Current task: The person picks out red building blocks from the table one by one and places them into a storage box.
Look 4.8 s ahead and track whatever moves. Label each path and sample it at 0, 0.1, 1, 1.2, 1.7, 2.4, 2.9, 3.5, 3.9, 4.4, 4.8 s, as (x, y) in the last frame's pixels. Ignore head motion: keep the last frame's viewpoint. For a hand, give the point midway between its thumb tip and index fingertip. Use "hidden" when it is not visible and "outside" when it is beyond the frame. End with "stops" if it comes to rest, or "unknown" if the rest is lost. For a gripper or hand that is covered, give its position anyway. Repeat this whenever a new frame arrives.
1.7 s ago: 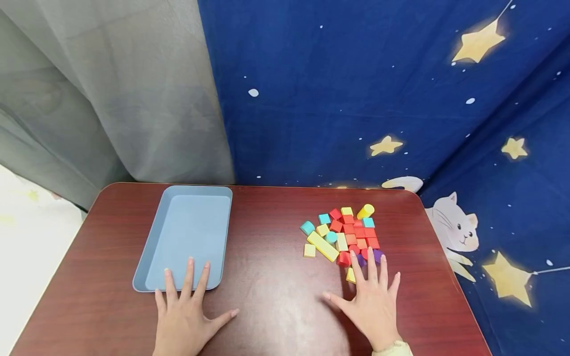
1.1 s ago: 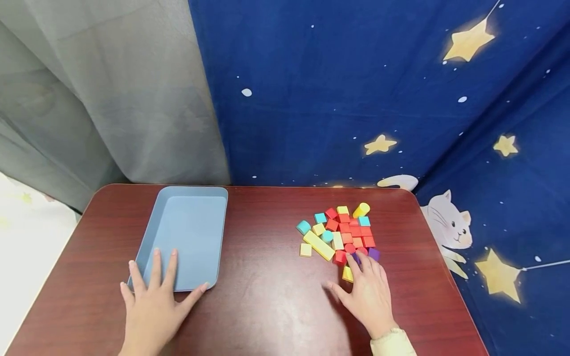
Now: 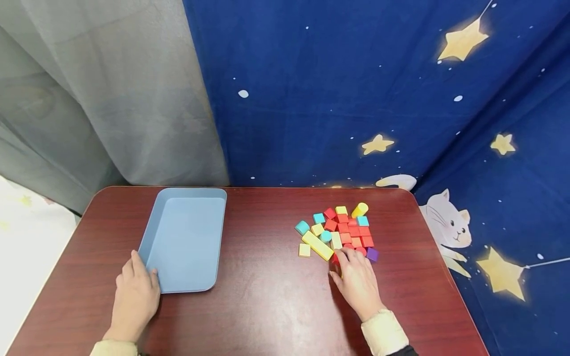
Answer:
light blue tray: (183, 239) (183, 239) (183, 239) (183, 239) (182, 240) (183, 239) (187, 238) (200, 240) (210, 242) (214, 242) (219, 244)
left hand: (135, 262) (133, 262) (136, 245) (137, 246) (139, 240) (141, 239) (145, 234) (155, 236) (162, 238) (170, 242) (176, 244)

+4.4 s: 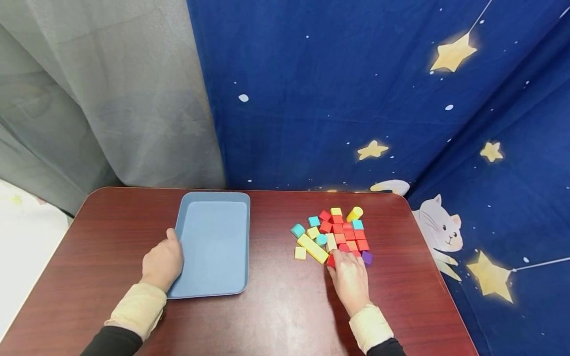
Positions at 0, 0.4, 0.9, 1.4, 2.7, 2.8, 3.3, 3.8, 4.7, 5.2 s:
red cube block: (331, 261) (331, 263) (325, 261) (308, 257) (242, 260) (239, 259) (226, 261) (224, 256) (222, 251) (223, 251)
right hand: (325, 263) (323, 264) (316, 262) (301, 258) (232, 260) (230, 259) (217, 262) (216, 254) (214, 250) (216, 249)

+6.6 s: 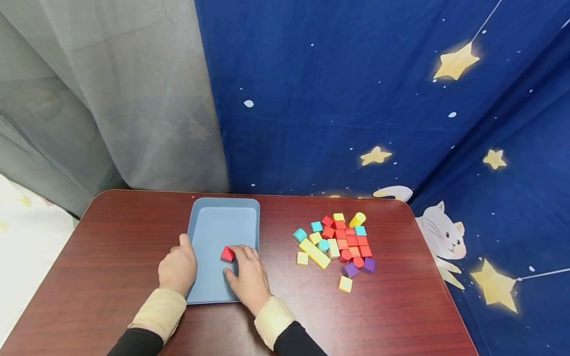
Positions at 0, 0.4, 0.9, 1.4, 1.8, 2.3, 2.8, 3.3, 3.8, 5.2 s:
right hand: (221, 258) (221, 258) (236, 261) (281, 268) (304, 274) (328, 273) (349, 270) (355, 268) (351, 265) (345, 269)

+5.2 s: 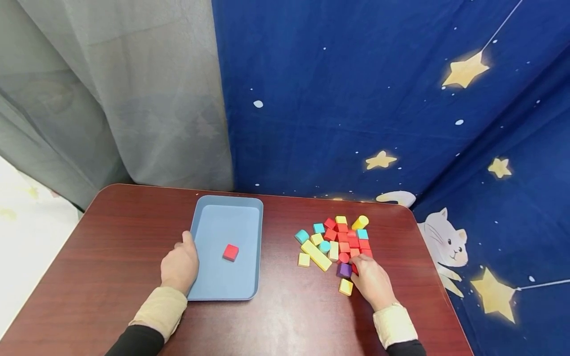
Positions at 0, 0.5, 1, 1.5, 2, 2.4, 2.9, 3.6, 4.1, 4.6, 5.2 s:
red cylinder block: (354, 268) (355, 266) (348, 262) (334, 259) (312, 257) (297, 256) (280, 257) (260, 259) (249, 260) (243, 259) (241, 259)
right hand: (346, 271) (348, 269) (341, 265) (325, 262) (303, 258) (289, 258) (272, 259) (251, 260) (240, 262) (236, 258) (235, 257)

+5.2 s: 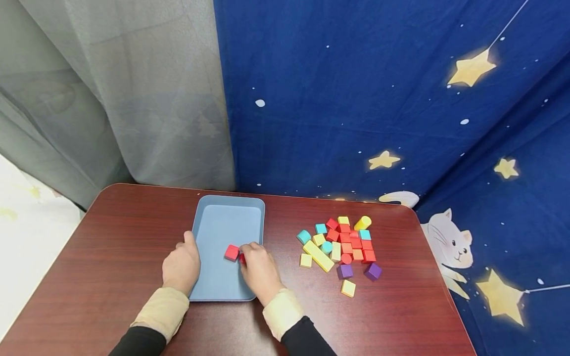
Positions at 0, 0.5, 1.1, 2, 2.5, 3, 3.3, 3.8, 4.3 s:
right hand: (236, 258) (235, 258) (234, 257) (233, 257) (234, 256) (245, 252) (253, 252) (270, 256) (292, 259)

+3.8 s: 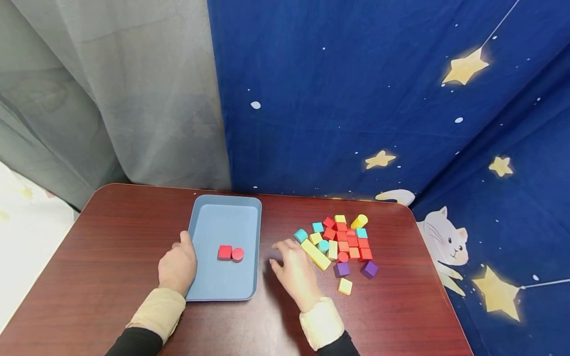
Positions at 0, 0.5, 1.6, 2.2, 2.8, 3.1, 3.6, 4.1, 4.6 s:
red cylinder block: (343, 257) (343, 257) (341, 257) (341, 258) (340, 259) (339, 259) (339, 260) (339, 258) (315, 255)
right hand: (266, 255) (288, 258) (331, 257) (332, 259) (332, 260) (332, 261) (331, 260) (331, 258) (306, 254)

